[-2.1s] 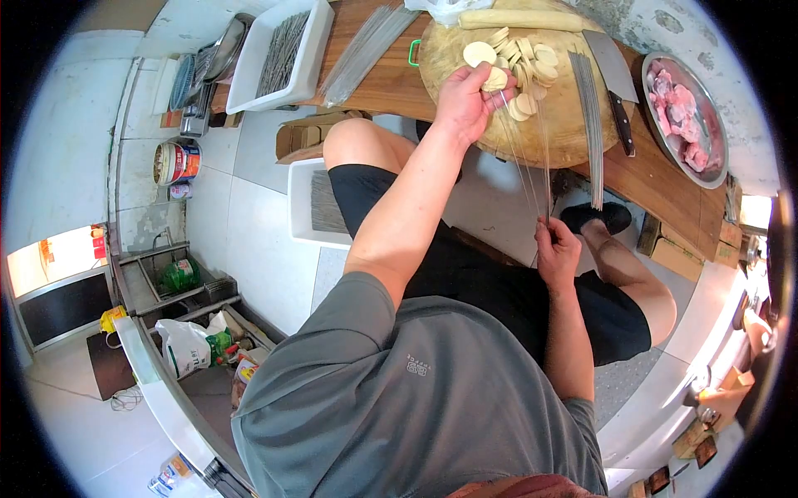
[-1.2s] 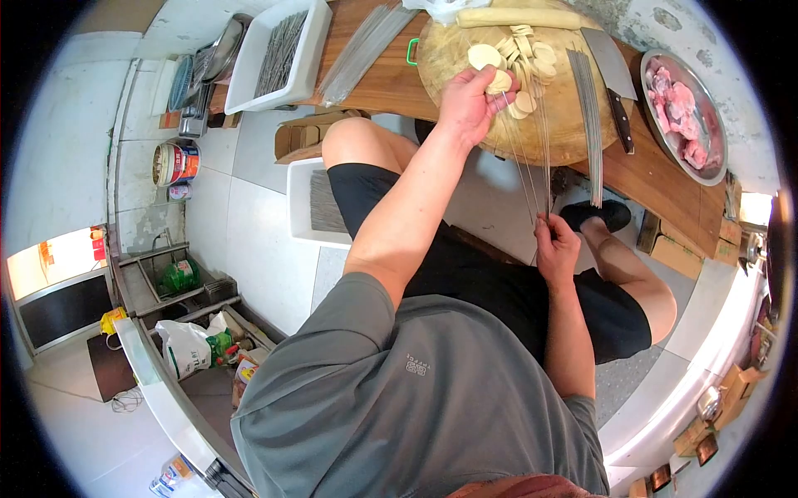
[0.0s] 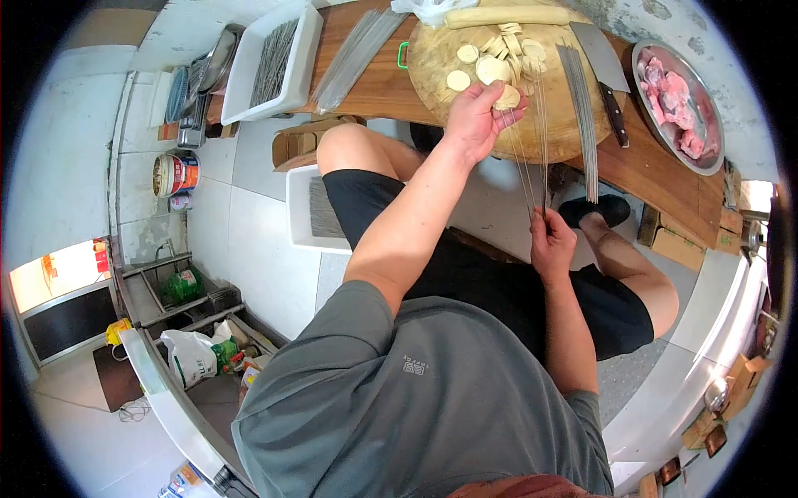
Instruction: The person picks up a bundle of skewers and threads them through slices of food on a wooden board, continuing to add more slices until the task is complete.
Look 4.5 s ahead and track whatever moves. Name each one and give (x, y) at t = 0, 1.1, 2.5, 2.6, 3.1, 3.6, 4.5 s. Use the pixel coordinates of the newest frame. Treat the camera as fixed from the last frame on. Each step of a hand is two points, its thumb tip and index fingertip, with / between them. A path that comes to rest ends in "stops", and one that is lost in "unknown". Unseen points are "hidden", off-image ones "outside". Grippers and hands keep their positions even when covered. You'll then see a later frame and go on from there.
double skewer with two round slices: (505, 96) (507, 98) (515, 110) (517, 112) (513, 111) (515, 118) (523, 121)
left hand: (495, 80)/(506, 86) (496, 76)/(507, 74) (508, 81)/(520, 82) (509, 83)/(521, 84) (496, 73)/(509, 75) (499, 79)/(513, 84) (509, 84)/(525, 90)

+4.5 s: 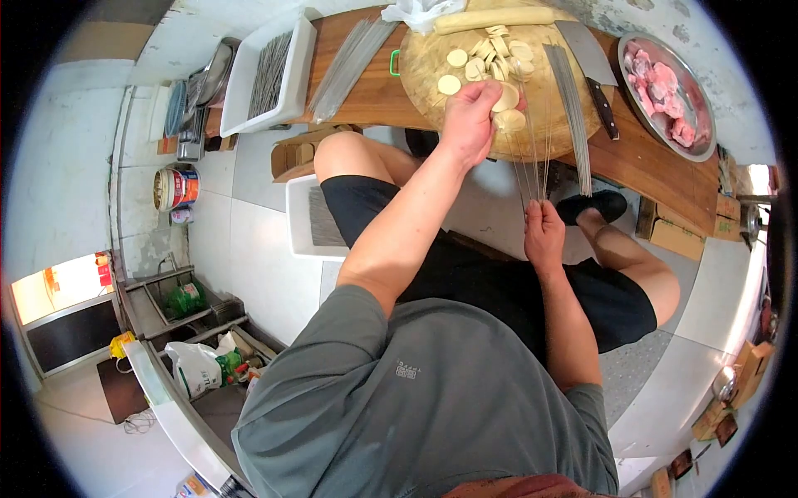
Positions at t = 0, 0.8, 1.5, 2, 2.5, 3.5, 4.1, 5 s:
bundle of thin metal skewers: (540, 152) (542, 147) (540, 141) (538, 133) (551, 131) (555, 152) (537, 144) (538, 148)
double skewer with two round slices: (510, 118) (517, 124) (516, 129) (499, 127) (428, 64) stops
round pale food slice: hidden hidden hidden (505, 99) (505, 99) (516, 105) (496, 94) (487, 88)
left hand: (495, 84)/(511, 88) (505, 90)/(517, 95) (506, 97)/(519, 105) (482, 94)/(493, 98) (424, 41)/(412, 39) (515, 111)/(507, 102) (498, 95)/(497, 93) (491, 92)/(491, 83)
right hand: (531, 203)/(531, 216) (532, 197)/(531, 211) (529, 190)/(526, 204) (527, 182)/(522, 195) (545, 181)/(537, 184) (550, 194)/(553, 199) (534, 197)/(533, 200) (535, 199)/(537, 202)

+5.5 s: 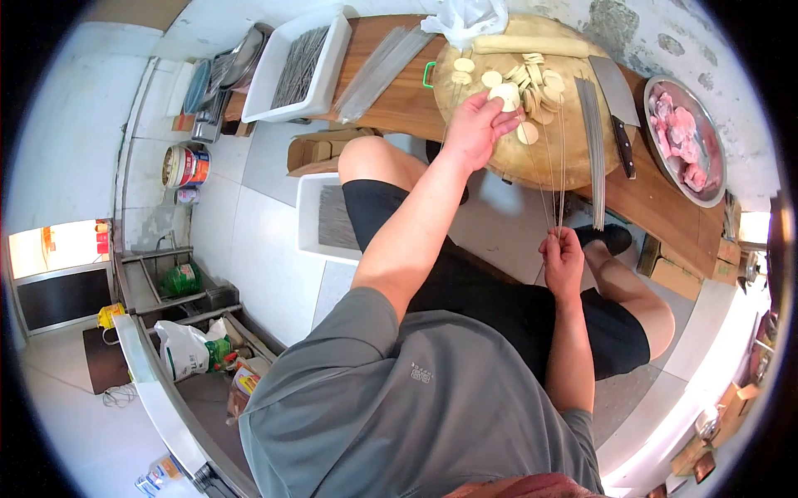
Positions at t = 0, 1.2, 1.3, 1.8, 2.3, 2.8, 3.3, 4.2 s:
bundle of thin metal skewers: (557, 177) (556, 182) (556, 182) (553, 180) (554, 181) (552, 180) (553, 176) (581, 181)
round pale food slice: (504, 97) (505, 92) (506, 92) (513, 101) (515, 105) (521, 114) (536, 138) (558, 143)
left hand: (500, 100)/(509, 95) (499, 93)/(508, 90) (500, 93)/(510, 90) (508, 103)/(519, 101) (502, 97)/(517, 99) (510, 105)/(524, 109) (525, 130)/(535, 135) (534, 130)/(527, 126)
right hand: (550, 235)/(548, 234) (549, 237)/(547, 237) (549, 236)/(547, 237) (545, 235)/(542, 236) (545, 235)/(542, 236) (544, 235)/(541, 235) (544, 230)/(541, 232) (566, 228)/(562, 227)

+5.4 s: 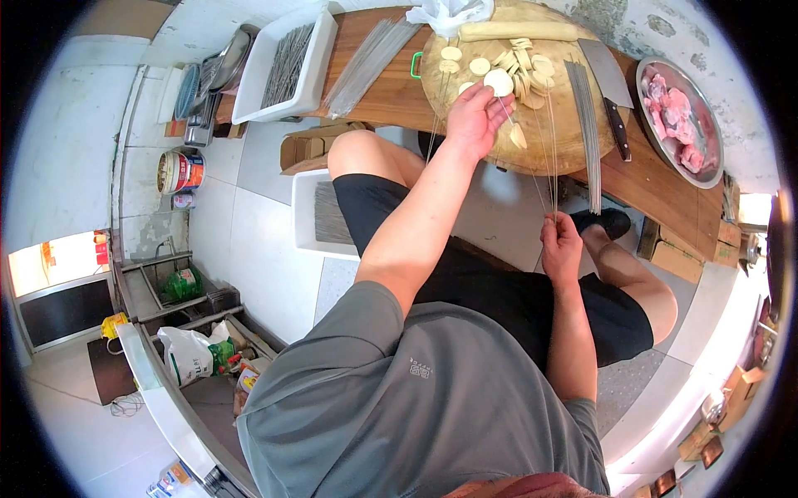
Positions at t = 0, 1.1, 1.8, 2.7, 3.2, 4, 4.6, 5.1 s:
round pale food slice: (497, 82) (496, 78) (498, 80) (500, 80) (505, 84) (510, 92) (512, 95) (516, 96)
left hand: (488, 87)/(492, 83) (487, 82)/(495, 81) (492, 84)/(496, 79) (495, 86)/(500, 80) (499, 90)/(503, 86) (501, 92)/(506, 95) (497, 91)/(511, 92) (502, 89)/(513, 90)

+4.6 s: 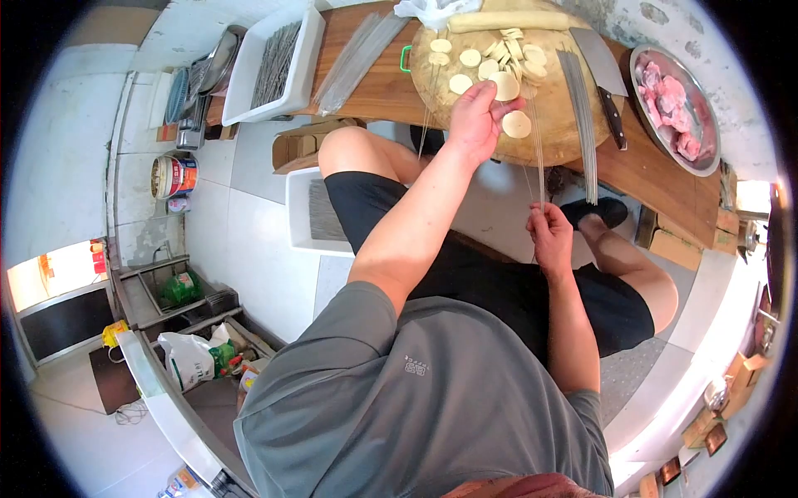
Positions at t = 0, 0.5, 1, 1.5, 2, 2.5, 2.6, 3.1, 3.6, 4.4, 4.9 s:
round pale food slice: (516, 124) (519, 124) (522, 121) (536, 127) (538, 126) (537, 126) (538, 127) (530, 125) (530, 128) (534, 135) (529, 135)
round pale food slice: (504, 86) (508, 86) (514, 96) (533, 100) (530, 98) (528, 96) (529, 96) (522, 95) (523, 99) (524, 102) (521, 106)
left hand: (488, 82)/(503, 83) (493, 80)/(505, 81) (504, 91)/(516, 94) (530, 103)/(534, 102) (536, 111)/(533, 96) (536, 116)/(535, 102) (537, 120)/(536, 105) (514, 90)/(526, 88) (519, 99)/(532, 100) (536, 129)/(539, 120) (522, 106)/(533, 105)

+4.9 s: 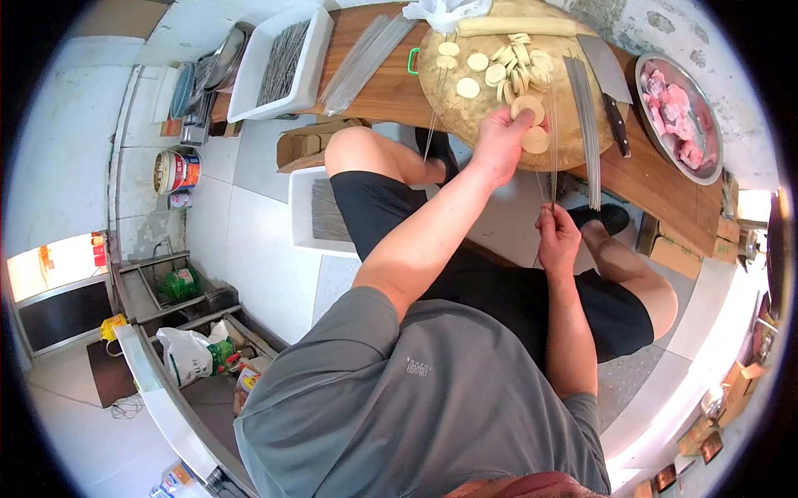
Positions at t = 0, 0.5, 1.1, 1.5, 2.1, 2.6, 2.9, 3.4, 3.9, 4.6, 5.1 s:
bundle of thin metal skewers: (554, 156) (554, 157) (535, 165) (539, 162) (541, 160) (533, 162) (533, 163) (534, 164) (536, 163) stops
round pale food slice: (535, 141) (535, 141) (519, 127) (518, 125) (496, 106) (476, 85) (476, 84) (476, 83) (479, 83) (490, 87) (495, 88)
round pale food slice: (527, 111) (525, 111) (507, 100) (507, 97) (483, 80) (460, 63) (460, 61) (460, 60) (464, 59) (476, 60) (480, 61)
left hand: (529, 112)/(540, 110) (530, 121)/(537, 118) (517, 112)/(520, 104) (515, 111)/(519, 104) (489, 94)/(496, 88) (475, 76)/(478, 70) (476, 75)/(479, 70) (476, 74)/(479, 68) (484, 77)/(483, 67) (497, 81)/(493, 72) (495, 78)/(502, 77)

